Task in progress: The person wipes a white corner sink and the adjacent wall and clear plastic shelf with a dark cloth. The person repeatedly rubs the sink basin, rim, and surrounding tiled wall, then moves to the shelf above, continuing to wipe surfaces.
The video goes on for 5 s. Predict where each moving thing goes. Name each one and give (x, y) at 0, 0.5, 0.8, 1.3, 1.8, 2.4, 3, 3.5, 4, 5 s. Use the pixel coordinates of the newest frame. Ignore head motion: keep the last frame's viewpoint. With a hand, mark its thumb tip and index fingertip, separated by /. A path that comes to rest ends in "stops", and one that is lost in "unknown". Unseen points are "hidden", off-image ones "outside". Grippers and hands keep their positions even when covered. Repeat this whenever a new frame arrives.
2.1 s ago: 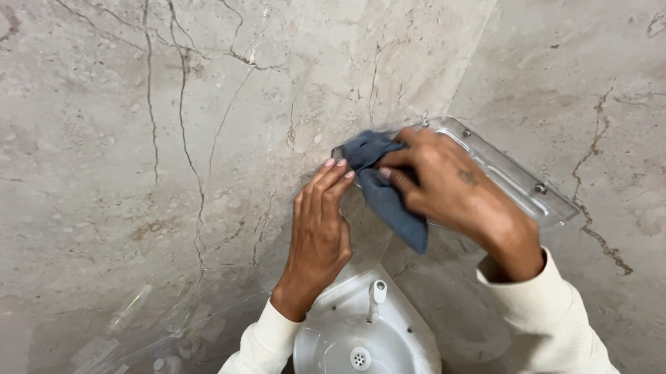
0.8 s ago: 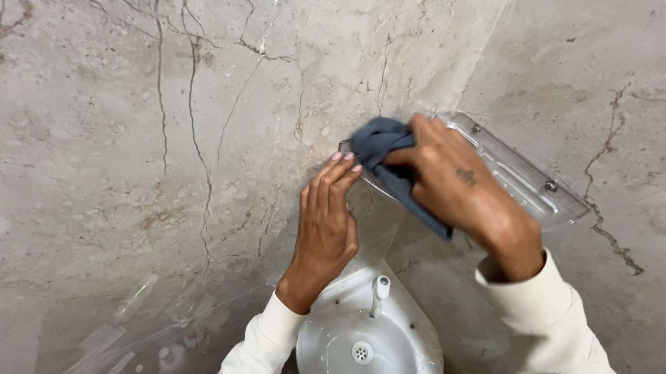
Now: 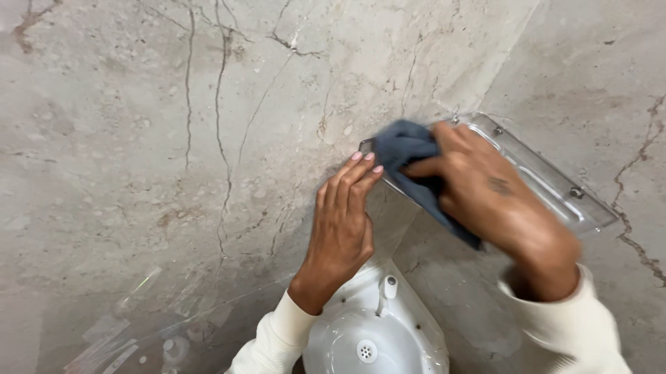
dark blue cloth: (411, 166) (446, 193) (518, 202) (465, 201) (477, 214) (480, 221) (557, 253) (508, 205) (513, 187) (511, 205)
left hand: (355, 215)/(379, 170) (356, 214)/(381, 170) (357, 215)/(380, 171) (356, 211)/(377, 172) (361, 213)/(382, 177) (386, 210)/(403, 198) (388, 223)/(400, 205) (395, 223)/(411, 206) (395, 228)/(412, 202) (392, 231)/(414, 212)
right hand: (449, 181)/(419, 168) (493, 216)/(458, 189) (508, 247)/(514, 215) (451, 238)/(456, 215) (471, 254)/(474, 237) (460, 260)/(471, 243) (539, 284)/(542, 266) (510, 230)/(503, 206) (507, 220)/(502, 187) (505, 247)/(499, 226)

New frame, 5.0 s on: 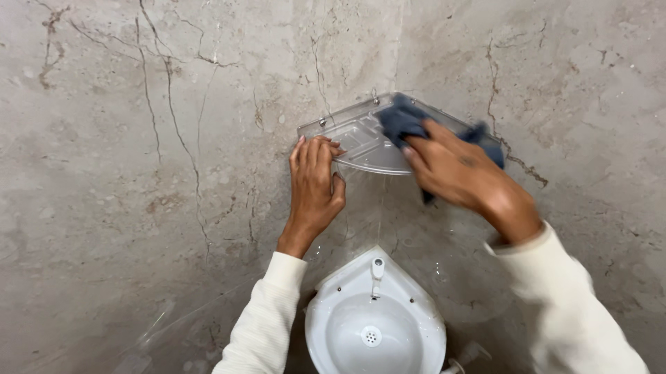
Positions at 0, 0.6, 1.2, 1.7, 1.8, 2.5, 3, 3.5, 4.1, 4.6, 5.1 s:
dark blue cloth: (406, 123) (415, 98) (387, 88) (373, 90) (356, 99) (381, 93) (402, 142) (397, 147) (377, 144) (330, 152) (408, 147)
left hand: (333, 175)/(339, 152) (337, 177)/(338, 148) (332, 173)/(334, 145) (332, 174)/(334, 146) (334, 174)/(334, 145) (333, 176)/(334, 147) (332, 175)/(331, 145) (332, 172)/(330, 144) (328, 178)/(325, 149) (337, 183)/(327, 144) (345, 181)/(338, 144)
right hand: (410, 152)/(413, 145) (433, 116)/(426, 115) (406, 106)/(388, 96) (377, 111)/(358, 105) (369, 124)/(349, 116) (397, 110)/(391, 105) (410, 179)/(421, 177) (413, 180)/(416, 179) (398, 172)/(402, 173) (346, 188)/(359, 187) (415, 174)/(419, 186)

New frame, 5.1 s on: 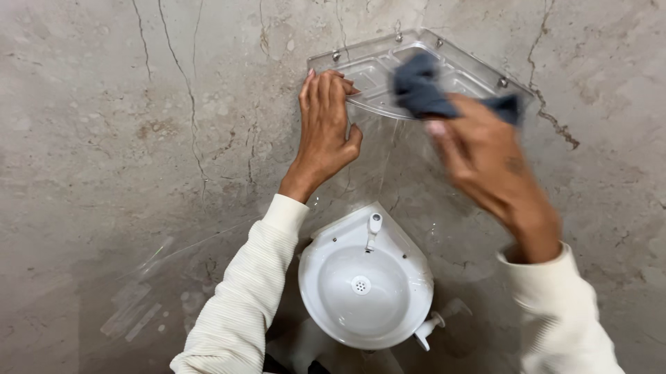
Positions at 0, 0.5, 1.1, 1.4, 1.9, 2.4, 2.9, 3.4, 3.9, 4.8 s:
dark blue cloth: (427, 91) (442, 87) (445, 82) (462, 89) (422, 46) (399, 36) (401, 55) (434, 91) (396, 82) (415, 104)
left hand: (347, 127)/(345, 82) (332, 124)/(332, 84) (330, 124)/(332, 82) (330, 130)/(335, 89) (332, 131)/(338, 91) (333, 129)/(337, 88) (335, 131)/(334, 89) (338, 132)/(337, 85) (289, 117)/(312, 70) (275, 123)/(299, 62)
right hand: (430, 123)/(430, 139) (431, 123)/(432, 115) (438, 121)/(442, 110) (451, 114)/(468, 135) (415, 80)/(433, 93) (390, 61)/(401, 71) (381, 100)/(402, 89) (427, 142)/(446, 154) (416, 126)/(405, 111) (423, 131)/(417, 114)

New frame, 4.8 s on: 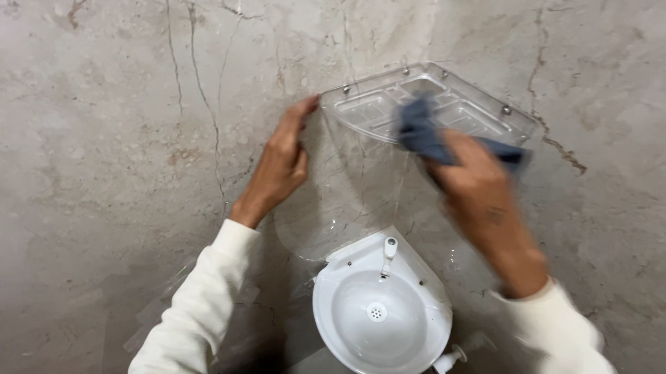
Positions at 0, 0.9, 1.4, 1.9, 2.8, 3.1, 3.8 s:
dark blue cloth: (429, 135) (353, 130) (399, 146) (383, 147) (379, 151) (484, 148) (444, 164)
left hand: (296, 151)/(318, 97) (311, 162)/(321, 111) (319, 165)/(331, 113) (312, 161)/(325, 113) stops
right hand: (436, 162)/(430, 145) (376, 162)/(372, 155) (416, 175)/(409, 166) (399, 169)/(384, 156) (403, 180)/(384, 155) (507, 169)/(493, 139) (473, 158)/(450, 135)

